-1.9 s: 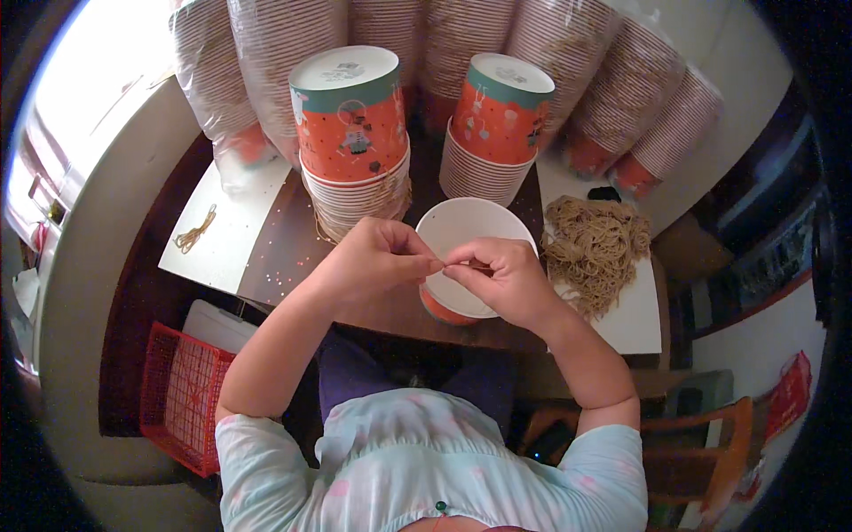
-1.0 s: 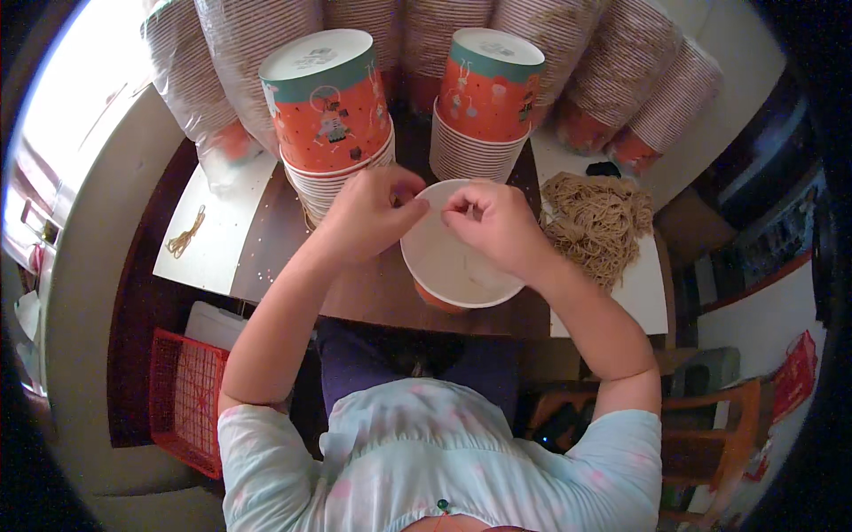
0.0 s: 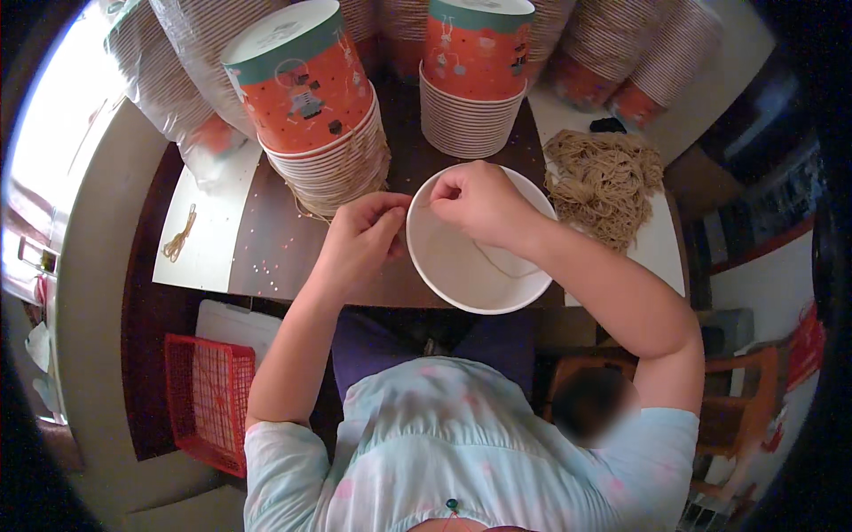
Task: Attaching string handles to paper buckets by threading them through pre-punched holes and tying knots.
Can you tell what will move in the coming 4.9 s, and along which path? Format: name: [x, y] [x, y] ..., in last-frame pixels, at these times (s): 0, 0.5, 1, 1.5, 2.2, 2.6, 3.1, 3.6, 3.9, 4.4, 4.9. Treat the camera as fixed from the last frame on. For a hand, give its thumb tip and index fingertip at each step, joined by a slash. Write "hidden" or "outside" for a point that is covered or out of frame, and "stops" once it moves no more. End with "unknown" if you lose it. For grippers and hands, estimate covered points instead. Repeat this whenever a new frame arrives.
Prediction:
orange paper bucket: [481, 241] [489, 233] [479, 214] [476, 220] [475, 241] [471, 239] [455, 250] [402, 223] [378, 227] stops
piece of twine: [485, 255] [425, 216] [454, 252] [504, 203] [422, 265] [415, 270] [455, 274] [378, 228] [391, 287] [394, 232] [391, 261]
left hand: [401, 208]/[415, 208] [412, 227]/[421, 225] [421, 268]/[422, 255] [413, 276]/[418, 272] [423, 283]/[427, 273] [408, 280]/[408, 276] [388, 314]/[392, 310] [409, 303]/[401, 298] [398, 304]/[392, 301] [396, 304]/[388, 293] [396, 310]/[395, 300]
right hand: [437, 204]/[439, 205] [431, 215]/[433, 219] [452, 271]/[439, 259] [477, 279]/[463, 247] [430, 230]/[432, 216] [432, 282]/[434, 274] [431, 339]/[424, 332] [423, 303]/[427, 288] [417, 292]/[403, 292] [416, 286]/[403, 288] [417, 280]/[405, 288]

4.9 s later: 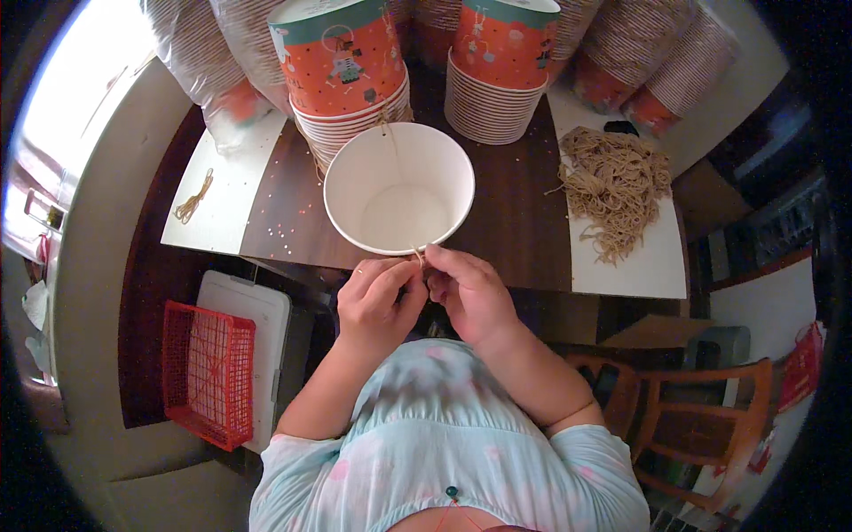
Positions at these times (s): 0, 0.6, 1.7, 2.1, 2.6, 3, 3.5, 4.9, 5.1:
orange paper bucket: [399, 190] [409, 177] [393, 199] [395, 196] [376, 185] outside [339, 53] [344, 47] [344, 47]
orange paper bucket: [505, 39] [505, 39] [505, 39] [505, 39] [505, 39] [505, 39] [505, 39] [450, 195] [467, 199]
piece of twine: [413, 226] [405, 187] [397, 239] [451, 220] [380, 252] hidden hidden hidden hidden
left hand: [413, 275]/[414, 263] [405, 260]/[403, 260] [391, 225]/[388, 231] [432, 268]/[429, 268] [280, 281]/[292, 239] [255, 72]/[186, 9] [332, 94]/[277, 61] [447, 268]/[452, 252] [457, 271]/[468, 235]
right hand: [437, 247]/[424, 255] [434, 258]/[426, 248] [415, 264]/[416, 255] [442, 240]/[454, 187] [456, 168]/[448, 132] outside [434, 63]/[451, 25] [564, 195]/[566, 180] [558, 181]/[557, 173]

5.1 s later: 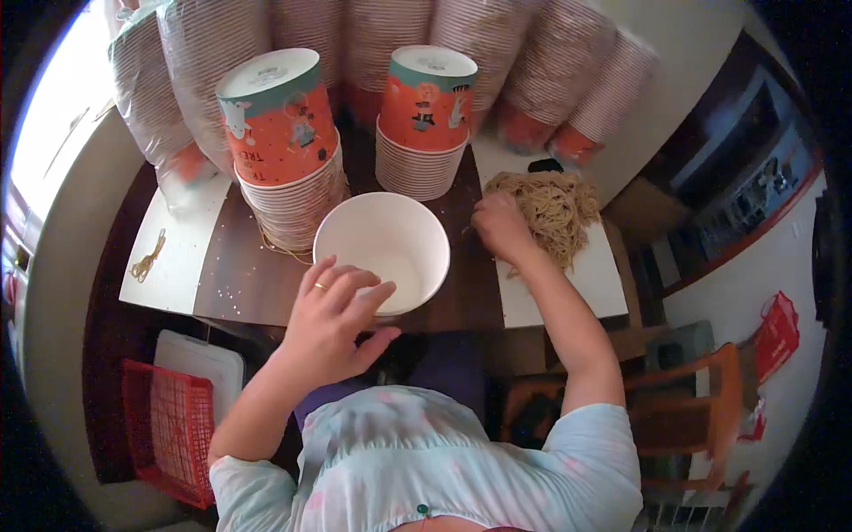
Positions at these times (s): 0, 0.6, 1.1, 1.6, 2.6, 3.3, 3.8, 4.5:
orange paper bucket: [382, 255] [382, 255] [382, 255] [382, 255] [382, 255] [376, 259] [401, 276] [397, 286]
piece of twine: [471, 229] [475, 213] [427, 352] [408, 359] [397, 359] [438, 329] hidden hidden
left hand: [384, 322]/[387, 290] [473, 205]/[461, 204] [469, 208]/[453, 205] [399, 313]/[403, 327] [387, 340]/[385, 340] [372, 207]/[383, 184] [360, 229]/[361, 223] [360, 237]/[363, 233]
right hand: [480, 225]/[479, 218] [480, 212]/[479, 206] [544, 232]/[546, 160] [413, 323]/[411, 310] [406, 338]/[407, 327] [438, 240]/[440, 239] [420, 228]/[422, 225] [412, 234]/[417, 231]

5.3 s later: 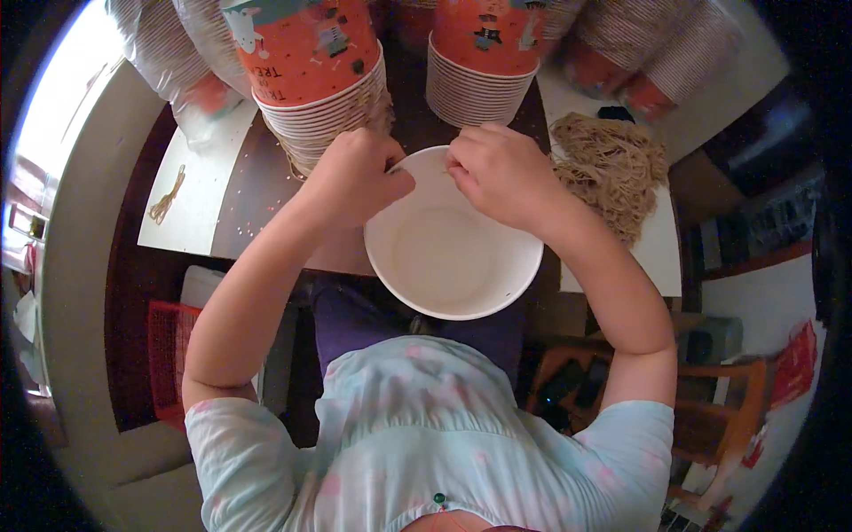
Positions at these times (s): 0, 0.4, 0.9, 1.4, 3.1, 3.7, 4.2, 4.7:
orange paper bucket: [454, 235] [461, 234] [479, 223] [491, 221] [415, 173] [414, 175] [397, 182] [315, 203]
piece of twine: [446, 169] [448, 167] [478, 177] [548, 189] [402, 264] [410, 254] [403, 261] [378, 277]
left hand: [405, 182]/[394, 177] [405, 169]/[396, 174] [391, 182]/[404, 182] [398, 208]/[409, 201] [387, 304]/[389, 300] [418, 300]/[405, 266] [402, 270]/[395, 256] [372, 270]/[380, 276]
right hand: [460, 170]/[466, 166] [459, 170]/[465, 165] [458, 181]/[464, 177] [442, 205]/[448, 205] [406, 303]/[403, 290] [413, 280]/[414, 274] [432, 266]/[435, 261] [388, 263]/[369, 261]

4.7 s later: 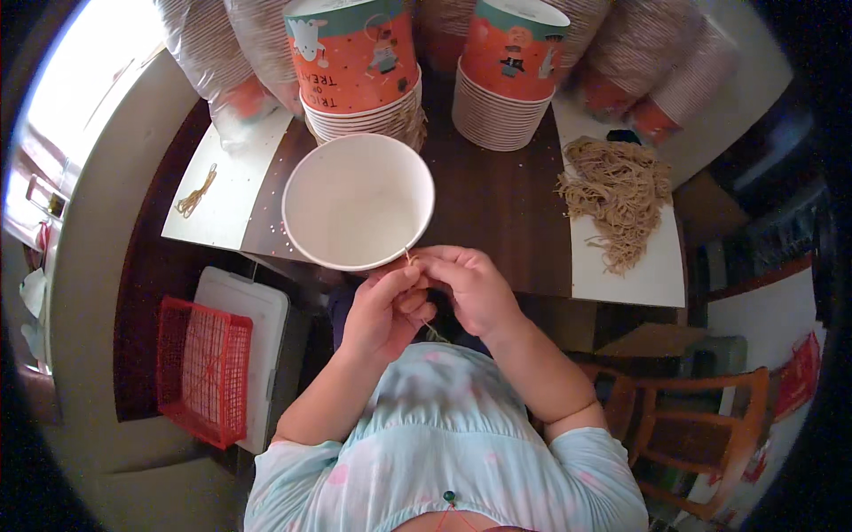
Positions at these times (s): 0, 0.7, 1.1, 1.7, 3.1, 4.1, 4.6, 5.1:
orange paper bucket: [358, 202] [473, 194] [478, 194] [475, 195] [405, 191] [418, 188] stops
piece of twine: [413, 273] [457, 271] [450, 275] [445, 272] [417, 281] [428, 256] stops
left hand: [408, 266]/[415, 271] [449, 268]/[452, 274] [452, 265]/[455, 269] [450, 272]/[451, 269] [413, 264]/[420, 267] [427, 270]/[421, 262] [420, 271]/[414, 271] [421, 272]/[416, 271]
right hand: [422, 260]/[404, 258] [479, 276]/[469, 267] [495, 282]/[504, 262] [488, 269]/[491, 263] [441, 260]/[425, 260] [445, 257]/[432, 259] [449, 249]/[439, 249] [451, 251]/[464, 248]

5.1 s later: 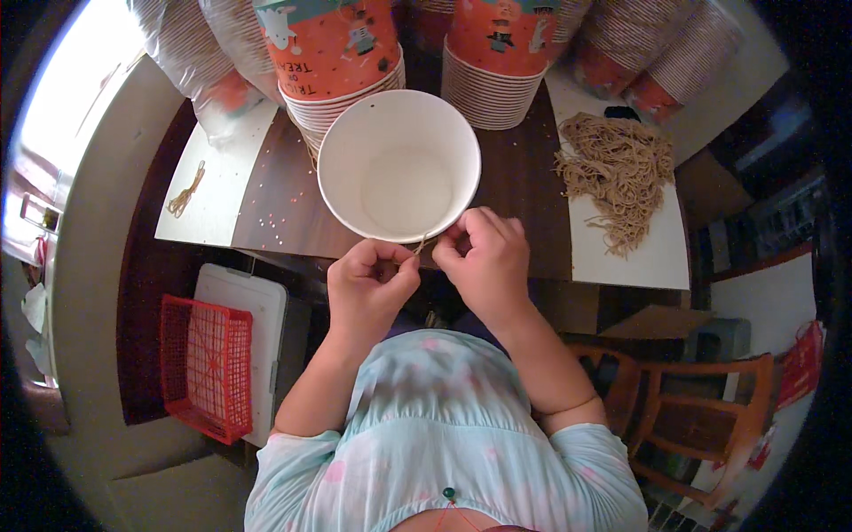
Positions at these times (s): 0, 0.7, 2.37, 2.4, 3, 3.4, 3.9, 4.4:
orange paper bucket: [399, 166] [422, 164] [433, 178] [433, 178] [433, 178] [474, 194] [478, 188] [478, 188]
piece of twine: [421, 247] [444, 259] [466, 116] [464, 127] [441, 172] [533, 211] [469, 193] [458, 214]
left hand: [412, 259]/[406, 257] [439, 298]/[443, 294] [388, 118]/[407, 85] [390, 121]/[410, 89] [411, 204]/[384, 143] [420, 242]/[428, 212] [439, 220]/[439, 209] [419, 219]/[415, 211]
right hand: [442, 235]/[456, 232] [437, 237]/[444, 226] [533, 121]/[527, 116] [532, 136]/[526, 121] [447, 152]/[446, 153] [471, 179]/[476, 184] [475, 176]/[471, 161] [462, 209]/[460, 209]

